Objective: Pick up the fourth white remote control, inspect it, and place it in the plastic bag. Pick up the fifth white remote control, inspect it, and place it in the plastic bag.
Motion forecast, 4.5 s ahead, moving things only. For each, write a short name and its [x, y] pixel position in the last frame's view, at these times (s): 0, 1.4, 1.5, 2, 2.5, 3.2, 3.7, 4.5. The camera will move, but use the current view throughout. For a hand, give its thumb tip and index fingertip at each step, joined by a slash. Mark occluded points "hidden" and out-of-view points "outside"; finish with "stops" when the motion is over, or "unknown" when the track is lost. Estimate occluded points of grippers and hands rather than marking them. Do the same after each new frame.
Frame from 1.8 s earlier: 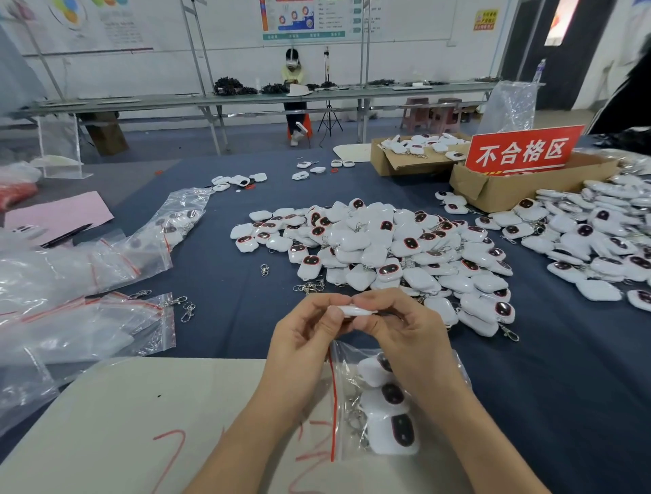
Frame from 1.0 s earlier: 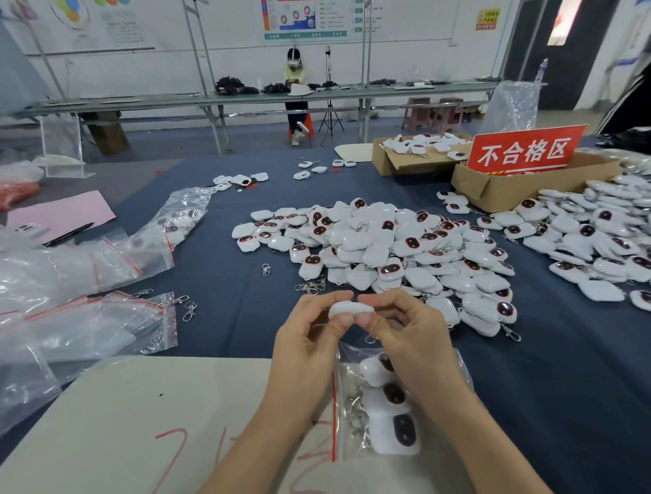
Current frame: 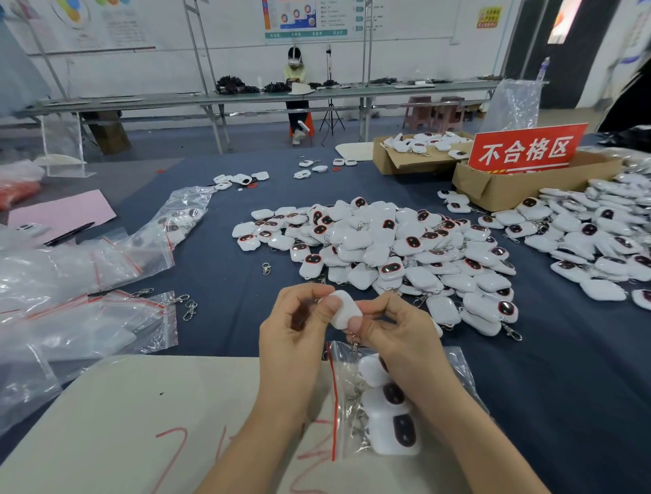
white remote control with dark oval button: [343, 310] [366, 313] [366, 314] [313, 374] [348, 369] [380, 373] stops
white remote control with dark oval button: [362, 275] [362, 275] [362, 275] [362, 275] [362, 275] [362, 275] [362, 275] [354, 307]
left hand: [332, 298]/[332, 292] [351, 321]/[366, 302] [349, 321]/[363, 300] [311, 384]/[307, 385] [338, 385]/[337, 390] [319, 358]/[336, 338] [355, 295]/[346, 271] [354, 307]/[361, 295]
right hand: [346, 321]/[349, 312] [358, 319]/[363, 302] [355, 318]/[361, 300] [337, 345]/[333, 350] [342, 340]/[341, 350] [349, 322]/[341, 331] [390, 296]/[386, 287] [364, 304]/[362, 298]

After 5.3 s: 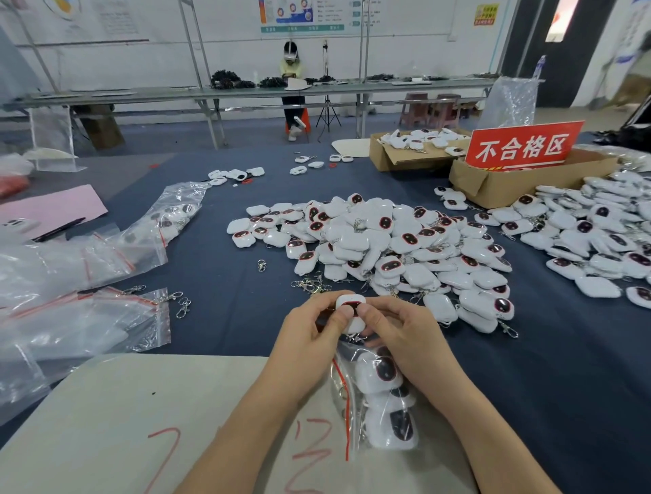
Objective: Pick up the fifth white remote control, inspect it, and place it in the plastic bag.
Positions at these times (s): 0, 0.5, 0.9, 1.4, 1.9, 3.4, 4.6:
left hand: [349, 307]/[363, 295] [357, 317]/[367, 295] [354, 316]/[349, 277] [341, 301]/[359, 289] [344, 304]/[350, 300] [348, 301]/[359, 296] [336, 295]/[349, 291]
right hand: [359, 306]/[355, 304] [363, 305]/[357, 305] [364, 302]/[361, 307] [369, 302]/[368, 293] [362, 303]/[363, 296] [366, 300]/[364, 293] [376, 290]/[366, 289]

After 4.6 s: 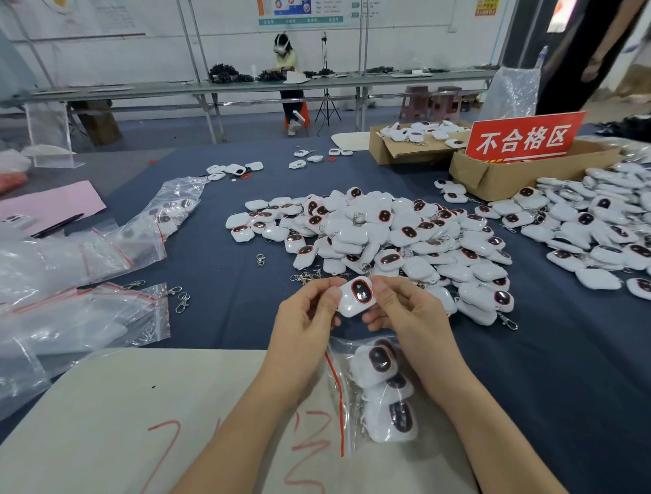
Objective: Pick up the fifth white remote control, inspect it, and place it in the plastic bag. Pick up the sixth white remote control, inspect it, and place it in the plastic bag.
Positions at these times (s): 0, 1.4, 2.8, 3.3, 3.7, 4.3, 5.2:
white remote control with dark oval button: [356, 295] [302, 379] [385, 407] [385, 407] [377, 411] [361, 405] [366, 416]
left hand: [335, 289]/[348, 284] [288, 360]/[308, 359] [312, 383]/[351, 390] [290, 355]/[313, 365] [389, 449]/[390, 388] [372, 433]/[380, 390] [372, 250]/[361, 255]
right hand: [375, 283]/[365, 283] [337, 326]/[325, 323] [407, 270]/[393, 255] [407, 272]/[394, 256] [400, 278]/[385, 263] [402, 275]/[387, 263] [395, 284]/[386, 272]

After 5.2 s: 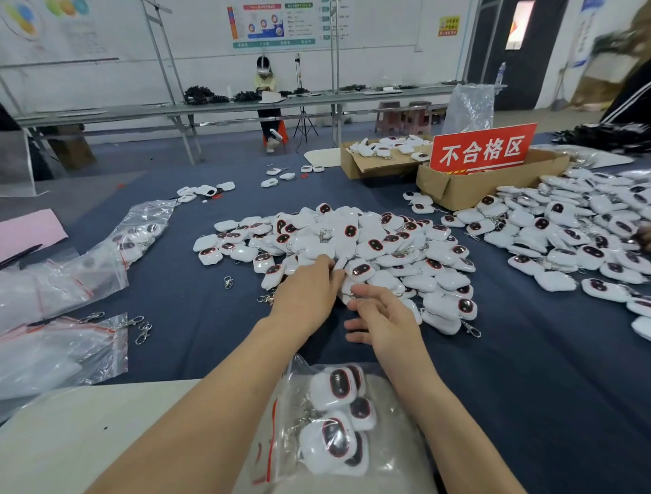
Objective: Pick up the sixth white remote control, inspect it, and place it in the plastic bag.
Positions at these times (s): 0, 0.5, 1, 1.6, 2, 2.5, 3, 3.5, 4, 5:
white remote control with dark oval button: hidden [313, 312] [304, 327] [306, 328] [309, 330] [307, 325] [307, 319] stops
left hand: [338, 266]/[328, 272] [308, 317]/[325, 311] [298, 321]/[307, 326] [301, 322]/[309, 329] [304, 324]/[312, 330] [308, 333]/[313, 318] [313, 335]/[307, 298] [304, 329]/[310, 315] [312, 330]/[307, 300] [298, 320]/[313, 302]
right hand: [359, 300]/[349, 289] [321, 308]/[308, 302] [316, 313]/[295, 316] [316, 319]/[301, 316] [319, 318]/[304, 323] [318, 317]/[303, 312] [314, 319]/[311, 298] [319, 323]/[319, 311] [318, 313]/[321, 319] [310, 317]/[310, 304]

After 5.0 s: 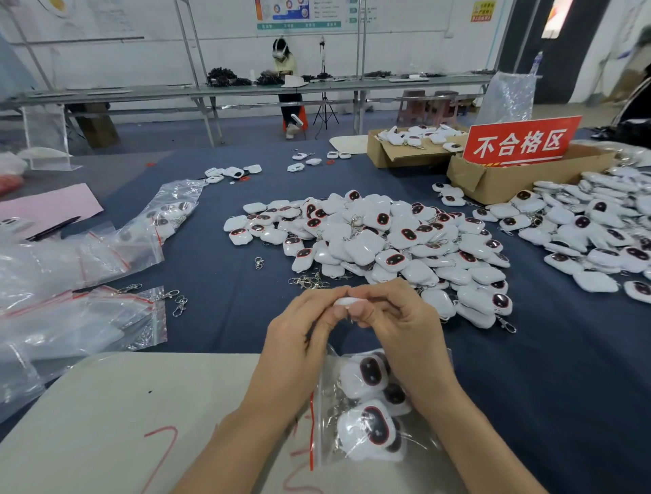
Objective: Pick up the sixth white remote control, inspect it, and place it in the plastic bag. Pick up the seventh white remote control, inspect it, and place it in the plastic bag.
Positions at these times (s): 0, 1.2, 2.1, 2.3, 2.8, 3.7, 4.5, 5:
white remote control with dark oval button: [349, 303] [348, 303] [338, 307] [338, 308] [267, 364] [354, 380] stops
white remote control with dark oval button: [364, 247] [364, 247] [364, 247] [364, 247] [364, 247] [364, 247] [345, 268] [345, 302]
left hand: [336, 302]/[352, 285] [340, 309]/[347, 296] [324, 296]/[336, 296] [324, 298]/[342, 297] [253, 351]/[268, 350] [279, 342]/[320, 346] [343, 261]/[357, 270] [343, 295]/[355, 295]
right hand: [352, 300]/[352, 287] [355, 301]/[348, 295] [353, 301]/[342, 292] [354, 302]/[341, 292] [338, 311]/[322, 306] [346, 305]/[337, 285] [377, 282]/[370, 267] [353, 295]/[339, 298]

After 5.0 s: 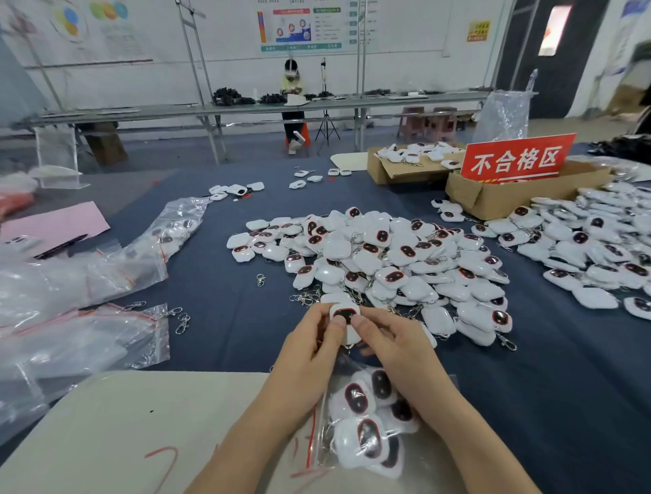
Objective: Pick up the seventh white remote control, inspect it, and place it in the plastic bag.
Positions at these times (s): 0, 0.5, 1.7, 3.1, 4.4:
left hand: [343, 314]/[355, 314] [345, 313]/[350, 321] [352, 326]/[358, 306] [353, 327]/[361, 302] [343, 315]/[356, 314]
right hand: [352, 313]/[339, 316] [352, 315]/[338, 318] [359, 313]/[345, 314] [368, 306]/[364, 309] [357, 325]/[353, 320]

